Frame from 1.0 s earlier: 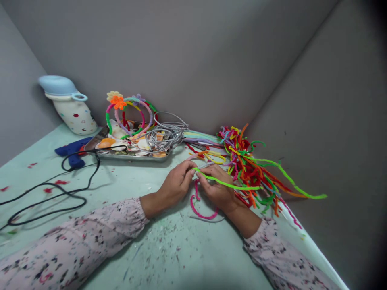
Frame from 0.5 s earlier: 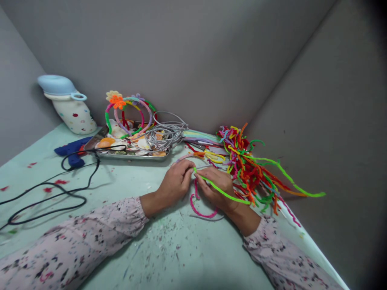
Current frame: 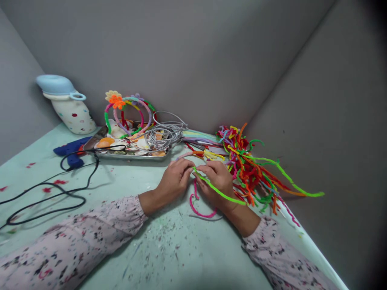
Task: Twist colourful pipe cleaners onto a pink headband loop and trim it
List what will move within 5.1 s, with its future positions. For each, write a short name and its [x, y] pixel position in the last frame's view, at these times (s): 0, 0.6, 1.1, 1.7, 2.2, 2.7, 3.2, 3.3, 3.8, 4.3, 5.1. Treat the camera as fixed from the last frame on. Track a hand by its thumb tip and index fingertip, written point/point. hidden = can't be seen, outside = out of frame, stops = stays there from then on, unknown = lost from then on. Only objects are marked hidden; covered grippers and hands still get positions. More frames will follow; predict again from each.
lime green pipe cleaner: [218, 192] [217, 193] [217, 188] [222, 176] [221, 166] [217, 158] [212, 155] [211, 154] [207, 153] [207, 152] [201, 154]
left hand: [192, 168]/[195, 169] [193, 170]/[195, 169] [191, 170]/[194, 169] [190, 172]/[194, 171] [190, 173]/[195, 170] [190, 173]/[195, 170] [191, 175]/[197, 172] [191, 176]/[197, 173] [192, 176]/[198, 173] [192, 176]/[199, 173] [194, 177]/[201, 175]
right hand: [198, 174]/[197, 169] [199, 172]/[197, 169] [197, 173]/[197, 171] [196, 173]/[197, 174] [197, 172]/[196, 173] [197, 172]/[198, 174] [199, 171]/[202, 178] [199, 171]/[202, 178] [200, 170]/[204, 178] stops

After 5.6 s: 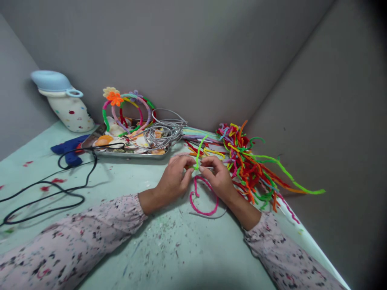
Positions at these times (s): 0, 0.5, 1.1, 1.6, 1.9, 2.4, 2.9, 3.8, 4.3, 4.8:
lime green pipe cleaner: [199, 151] [198, 153] [196, 165] [196, 166] [195, 167] [196, 167] stops
right hand: [201, 167]/[202, 165] [197, 170]/[198, 167] [197, 170]/[197, 166] [198, 169]/[197, 169] [198, 169]/[197, 167] [199, 167]/[197, 170] [200, 167]/[198, 170] [201, 167]/[199, 173] [204, 164]/[204, 154] [203, 164]/[201, 164]

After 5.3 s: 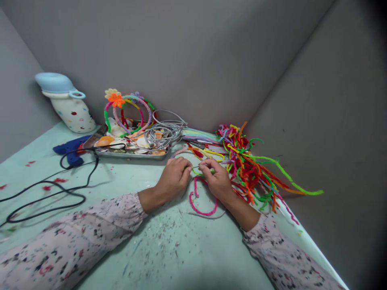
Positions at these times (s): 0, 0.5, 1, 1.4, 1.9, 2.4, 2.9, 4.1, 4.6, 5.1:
lime green pipe cleaner: [198, 173] [198, 174] [198, 175] [198, 175] [197, 174] [197, 173] [197, 173] [196, 166] [200, 174] [188, 186]
wire headband partly wrapped in pale pink: [197, 167] [197, 167] [196, 167] [196, 168] [197, 167] [197, 166] [197, 166] [195, 157] [193, 154] [196, 165]
left hand: [191, 168]/[192, 172] [191, 168]/[192, 173] [192, 167]/[192, 173] [191, 167]/[192, 174] [191, 172]/[193, 172] [191, 169]/[193, 168] [191, 169]/[193, 168] [186, 160]/[191, 160] [180, 158]/[185, 159] [188, 165]/[192, 168]
right hand: [202, 166]/[200, 166] [201, 166]/[199, 167] [201, 166]/[199, 167] [201, 167]/[199, 167] [202, 166]/[201, 167] [202, 166]/[201, 167] [203, 166]/[202, 168] [203, 171]/[198, 170] [219, 158]/[209, 158] [196, 176]/[196, 164]

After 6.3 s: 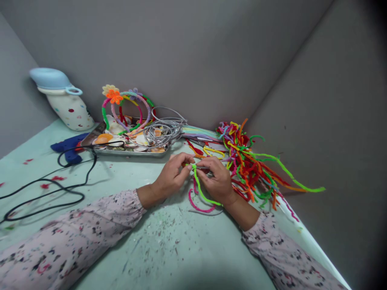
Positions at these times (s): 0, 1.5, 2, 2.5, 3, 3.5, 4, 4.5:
lime green pipe cleaner: [200, 192] [215, 162] [212, 158] [208, 156] [204, 155] [201, 154] [200, 159] [199, 160]
left hand: [191, 166]/[194, 165] [194, 167]/[195, 169] [194, 167]/[195, 170] [194, 169]/[195, 170] [193, 168]/[195, 170] [195, 170]/[196, 171] stops
right hand: [198, 170]/[196, 166] [196, 170]/[198, 171] [196, 170]/[200, 171] stops

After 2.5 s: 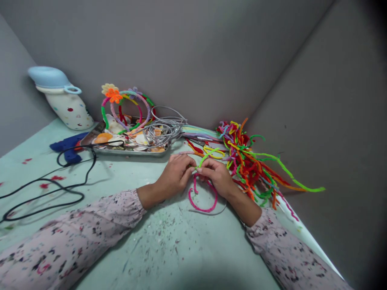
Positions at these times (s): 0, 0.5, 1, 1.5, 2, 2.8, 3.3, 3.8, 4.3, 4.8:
lime green pipe cleaner: [209, 155] [204, 155] [201, 154] [200, 159] [199, 159] [196, 158] [195, 160] [196, 161] stops
right hand: [198, 169]/[202, 172] [199, 165]/[201, 171] [199, 165]/[201, 172] [198, 164]/[202, 173] [198, 165]/[200, 173] [199, 167]/[201, 161] [197, 168]/[198, 164] [199, 166]/[197, 163] [200, 166]/[198, 165] [199, 166]/[200, 160]

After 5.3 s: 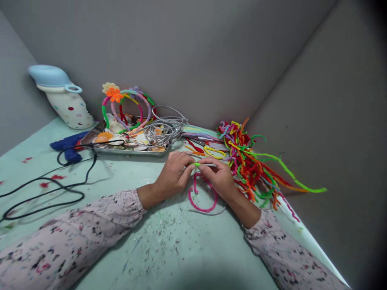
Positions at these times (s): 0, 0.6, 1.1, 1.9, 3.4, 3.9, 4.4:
lime green pipe cleaner: [197, 165] [197, 166] [197, 166] [197, 166] [197, 174] [196, 170] [198, 167]
right hand: [199, 166]/[198, 164] [200, 164]/[200, 167] [201, 163]/[200, 168] [201, 163]/[201, 168] [200, 165]/[199, 173] [201, 164]/[201, 172] [205, 160]/[204, 172]

